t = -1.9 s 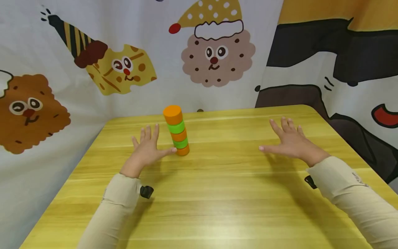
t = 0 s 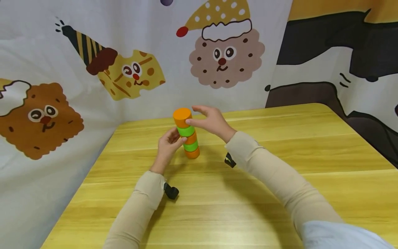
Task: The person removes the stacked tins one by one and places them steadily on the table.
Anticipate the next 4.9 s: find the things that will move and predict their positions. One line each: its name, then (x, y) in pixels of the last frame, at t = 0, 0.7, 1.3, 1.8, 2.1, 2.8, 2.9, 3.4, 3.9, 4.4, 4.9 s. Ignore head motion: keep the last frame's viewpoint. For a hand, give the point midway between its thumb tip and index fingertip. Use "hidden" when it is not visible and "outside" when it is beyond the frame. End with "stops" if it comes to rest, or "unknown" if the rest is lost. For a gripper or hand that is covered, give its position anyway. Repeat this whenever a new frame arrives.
round orange tin: (183, 118) (183, 118) (184, 118) (189, 109) (197, 109) (208, 125) (209, 128) (209, 140) (210, 148) (212, 149) (213, 150)
right hand: (190, 113) (185, 114) (184, 116) (190, 108) (198, 107) (210, 124) (211, 127) (209, 139) (210, 147) (213, 148) (215, 150)

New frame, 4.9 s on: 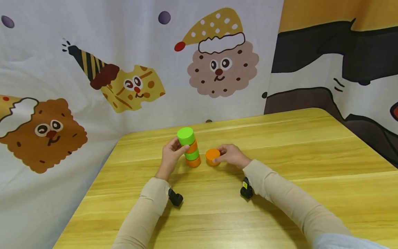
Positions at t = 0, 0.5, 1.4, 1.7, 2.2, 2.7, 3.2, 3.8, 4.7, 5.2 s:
round green tin: (185, 136) (185, 136) (185, 136) (185, 135) (185, 136) (186, 135) (196, 130) (214, 131) (228, 145) (229, 150)
right hand: (215, 157) (215, 151) (191, 132) (187, 133) (187, 135) (188, 135) (198, 131) (216, 131) (231, 145) (232, 151)

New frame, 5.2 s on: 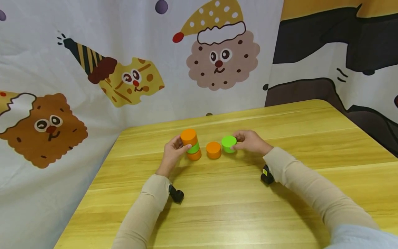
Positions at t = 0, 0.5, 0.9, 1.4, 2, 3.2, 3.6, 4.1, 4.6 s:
right hand: (232, 144) (232, 147) (233, 147) (234, 147) (224, 136) (193, 135) (192, 135) stops

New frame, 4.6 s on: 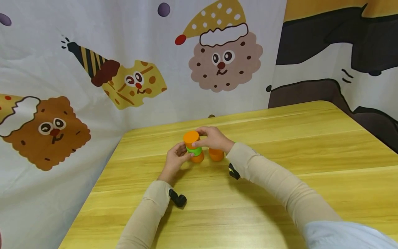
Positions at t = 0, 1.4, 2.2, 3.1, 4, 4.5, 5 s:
round orange tin: (192, 139) (227, 133) (245, 137) (252, 145) (248, 147) stops
right hand: (192, 139) (229, 132) (247, 136) (255, 144) (256, 147) (250, 146) (250, 146)

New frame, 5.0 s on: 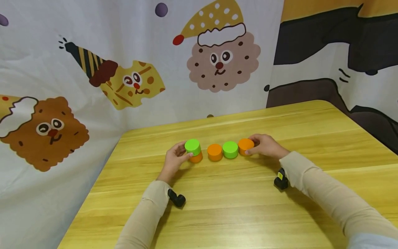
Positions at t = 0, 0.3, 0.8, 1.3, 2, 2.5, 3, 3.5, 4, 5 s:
round green tin: (193, 147) (193, 147) (193, 147) (193, 147) (193, 147) (193, 147) (192, 147) (194, 145) (205, 141) (244, 136)
right hand: (248, 146) (245, 136) (218, 137) (199, 144) (194, 148) (194, 148) (195, 148) (196, 146) (207, 142) (248, 137)

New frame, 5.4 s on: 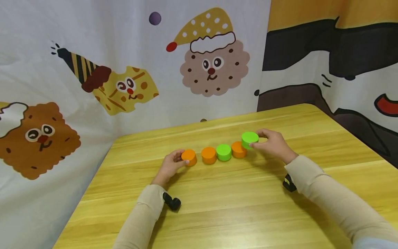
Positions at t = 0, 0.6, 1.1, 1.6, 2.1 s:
round green tin: (250, 140) (258, 143) (257, 146) (256, 146) hidden
right hand: (253, 141) (263, 143) (260, 146) (260, 146) unknown

